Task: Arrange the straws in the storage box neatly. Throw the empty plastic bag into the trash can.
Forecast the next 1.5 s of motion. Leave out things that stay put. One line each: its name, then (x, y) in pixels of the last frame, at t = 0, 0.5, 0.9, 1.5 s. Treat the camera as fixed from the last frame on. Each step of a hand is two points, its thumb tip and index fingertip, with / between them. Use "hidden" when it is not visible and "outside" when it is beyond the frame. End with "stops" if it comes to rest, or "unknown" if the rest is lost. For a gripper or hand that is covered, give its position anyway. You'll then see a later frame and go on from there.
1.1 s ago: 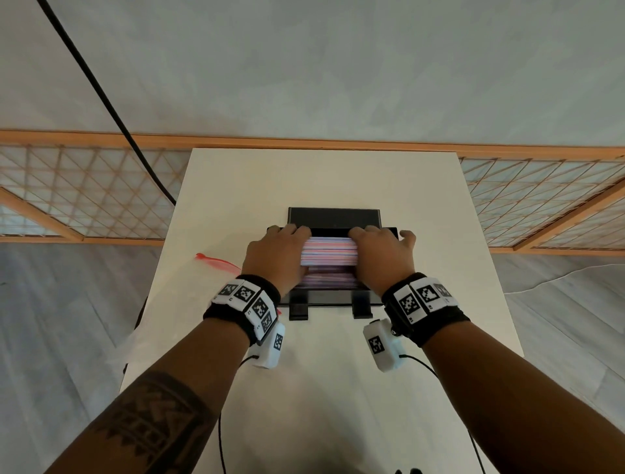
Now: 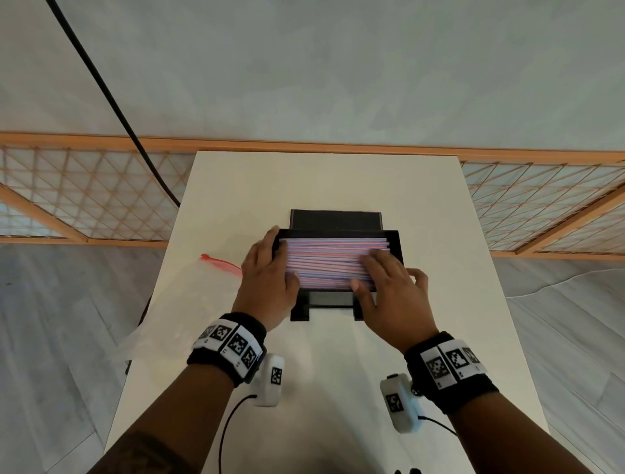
left hand: (291, 275)/(286, 244) (272, 244)/(269, 227) (261, 240)/(272, 230) (257, 332)/(209, 275)
right hand: (357, 282)/(363, 261) (408, 244)/(399, 230) (409, 240)/(398, 225) (411, 277)/(411, 255)

